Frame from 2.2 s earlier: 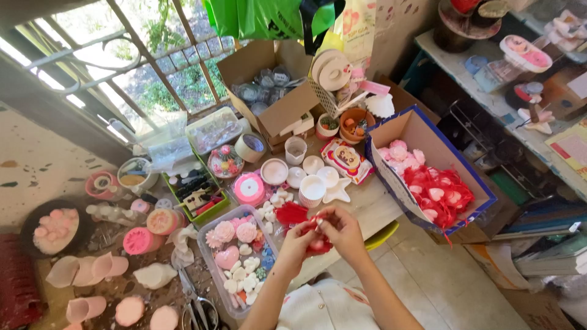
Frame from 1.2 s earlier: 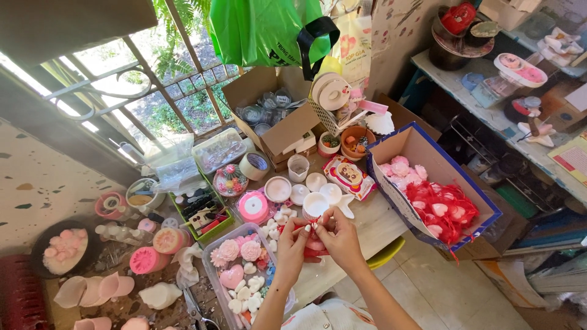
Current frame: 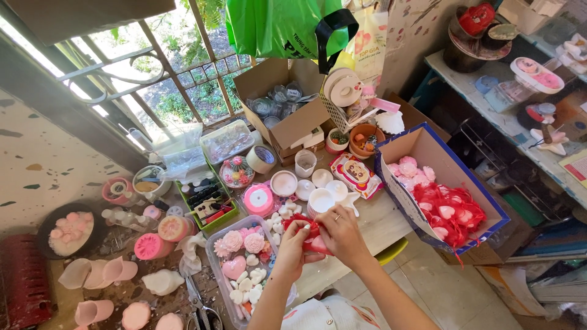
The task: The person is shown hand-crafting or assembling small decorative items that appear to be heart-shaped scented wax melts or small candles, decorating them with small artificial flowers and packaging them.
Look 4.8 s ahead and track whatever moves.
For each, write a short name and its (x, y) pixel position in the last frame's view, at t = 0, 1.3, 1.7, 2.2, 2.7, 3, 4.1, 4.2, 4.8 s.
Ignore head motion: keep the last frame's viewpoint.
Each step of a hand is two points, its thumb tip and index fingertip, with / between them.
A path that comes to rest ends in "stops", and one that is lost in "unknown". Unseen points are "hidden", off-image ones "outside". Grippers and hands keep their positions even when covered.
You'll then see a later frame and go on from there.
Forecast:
red organza pouch: (315, 240) (306, 228) (313, 229) (332, 243) (465, 216) hidden hidden hidden hidden
red organza pouch: hidden hidden hidden hidden hidden hidden (219, 293) (217, 296) (213, 258)
left hand: (307, 227)/(311, 225) (288, 217)/(291, 215) (289, 216)/(291, 215) (318, 223)/(322, 223) (260, 229)/(259, 226) (245, 253)/(243, 251) (214, 288)/(214, 285) (213, 292)/(210, 288) (223, 257)/(210, 249)
right hand: (320, 228)/(318, 219) (339, 234)/(340, 229) (342, 251)/(345, 248) (328, 264)/(343, 231) (455, 219)/(484, 222) (334, 234)/(333, 227) (265, 286)/(262, 278) (258, 297)/(258, 284) (264, 251)/(262, 244)

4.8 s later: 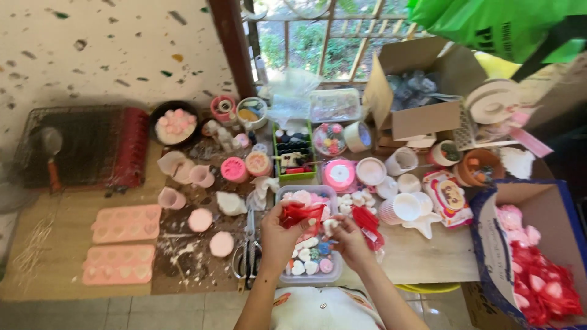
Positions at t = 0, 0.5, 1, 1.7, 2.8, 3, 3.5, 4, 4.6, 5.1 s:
red organza pouch: (302, 216) (362, 223) (392, 237) (403, 255) (404, 253) (403, 250) (394, 244) (387, 238) (402, 243) (405, 245)
white wax heart: (330, 226) (398, 217) (435, 232) (419, 236) (403, 251) (400, 247) (393, 245) (389, 244) (401, 253) hidden
left hand: (311, 220)/(302, 207) (368, 230)/(363, 213) (401, 246)/(398, 223) (416, 255)/(414, 237) (398, 224)/(400, 223) (395, 221)/(398, 222) (373, 214)/(377, 213) (361, 210)/(369, 212) (392, 205)/(396, 211) (398, 206)/(406, 213)
right hand: (330, 229)/(330, 222) (406, 227)/(402, 212) (439, 240)/(443, 217) (423, 238)/(432, 236) (438, 238)/(431, 229) (433, 244)/(428, 237) (428, 241)/(424, 241) (444, 245)/(440, 246) (425, 262)/(428, 261) (467, 255)/(471, 250)

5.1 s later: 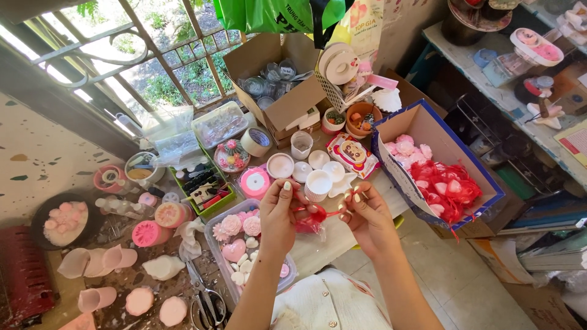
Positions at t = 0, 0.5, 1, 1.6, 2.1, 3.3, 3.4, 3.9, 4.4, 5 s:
red organza pouch: (307, 215) (312, 210) (321, 226) (326, 219) (322, 234) (319, 231) (322, 232) (321, 229) stops
left hand: (285, 185)/(296, 187) (286, 185)/(299, 188) (326, 204)/(334, 193) (344, 232)/(325, 192) (322, 212)/(328, 210) (311, 210)/(321, 211) (321, 210)/(326, 211) (321, 206)/(327, 209) (323, 208)/(325, 211) (318, 204)/(324, 208)
right hand: (355, 196)/(357, 191) (323, 241)/(316, 237) (326, 204)/(327, 195) (333, 197)/(327, 194) (334, 195)/(331, 190) (333, 218)/(330, 211) (334, 214)/(333, 207) (330, 216)/(328, 208) (335, 214)/(330, 203) (330, 214)/(326, 213)

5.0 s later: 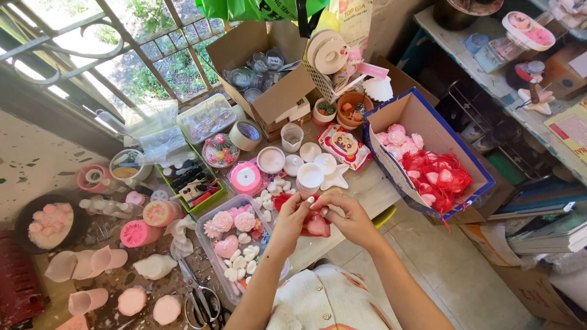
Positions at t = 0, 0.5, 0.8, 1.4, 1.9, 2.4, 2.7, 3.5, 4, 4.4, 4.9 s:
red organza pouch: (316, 224) (310, 218) (309, 217) (331, 231) (443, 171) hidden hidden hidden hidden hidden hidden
red organza pouch: hidden hidden hidden hidden hidden hidden hidden (279, 209) (199, 240) (190, 252) (224, 227)
white wax heart: hidden hidden hidden hidden hidden hidden hidden hidden hidden (242, 239) (249, 186)
plastic packet of red pouches: (283, 202) (283, 202) (283, 202) (283, 202) (283, 202) (287, 207) (288, 209) (284, 218) stops
left hand: (309, 199)/(316, 203) (293, 192)/(298, 195) (288, 192)/(292, 195) (309, 205)/(311, 210) (255, 202)/(257, 199) (243, 229)/(244, 226) (257, 237)/(259, 233) (267, 223)/(279, 225) (197, 239)/(194, 242) (191, 253)/(185, 256) (223, 229)/(215, 225)
right hand: (322, 210)/(318, 209) (335, 214)/(335, 207) (344, 217)/(346, 213) (328, 243)/(328, 204) (437, 172)/(455, 160) (296, 207)/(296, 205) (300, 205)/(298, 201) (291, 218)/(291, 213) (262, 257)/(257, 250) (248, 260)/(242, 243) (257, 188)/(256, 178)

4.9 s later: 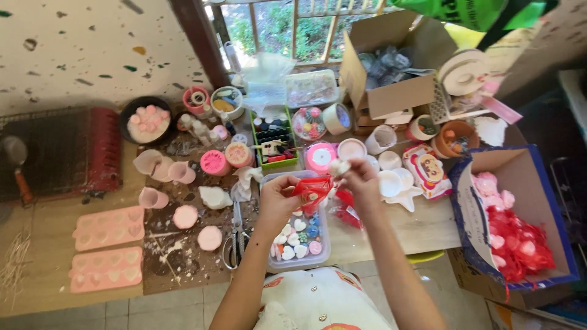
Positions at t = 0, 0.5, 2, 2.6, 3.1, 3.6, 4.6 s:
red organza pouch: (312, 193) (366, 202) (374, 205) (379, 218) (389, 223) (392, 218) (392, 217)
white wax heart: (338, 168) (375, 191) (369, 207) (375, 219) (387, 226) (390, 214) (389, 214)
left hand: (310, 195)/(305, 188) (363, 203)/(358, 194) (353, 173)/(362, 176) (375, 191)/(377, 191) (389, 199)/(390, 193) (392, 201)/(397, 190) (392, 195)/(393, 191)
right hand: (345, 172)/(348, 163) (384, 199)/(395, 190) (428, 204)/(419, 208) (398, 198)/(399, 198) (398, 198)/(399, 192) (405, 199)/(404, 195) (405, 200)/(406, 196)

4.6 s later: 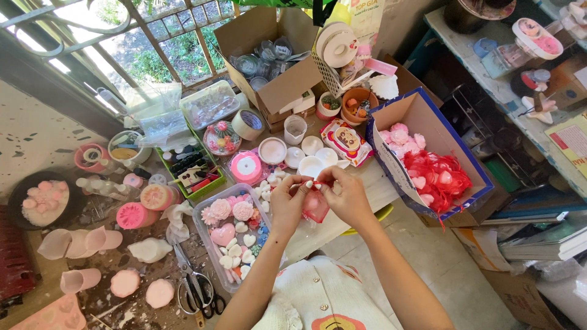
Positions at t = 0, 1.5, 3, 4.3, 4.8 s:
red organza pouch: (316, 205) (299, 201) hidden hidden hidden
white wax heart: (313, 204) (296, 201) hidden hidden hidden
red organza pouch: hidden hidden hidden (252, 223) (230, 220)
plastic packet of red pouches: hidden hidden (282, 203) hidden (292, 208)
left hand: (309, 184)/(309, 180) (274, 175)/(277, 178) (240, 215)/(239, 209) (255, 223)/(254, 224) (245, 232)/(211, 198)
right hand: (320, 185)/(320, 181) (333, 207)/(340, 209) (287, 196)/(288, 192) (258, 213)/(255, 206) (234, 216)/(234, 212)

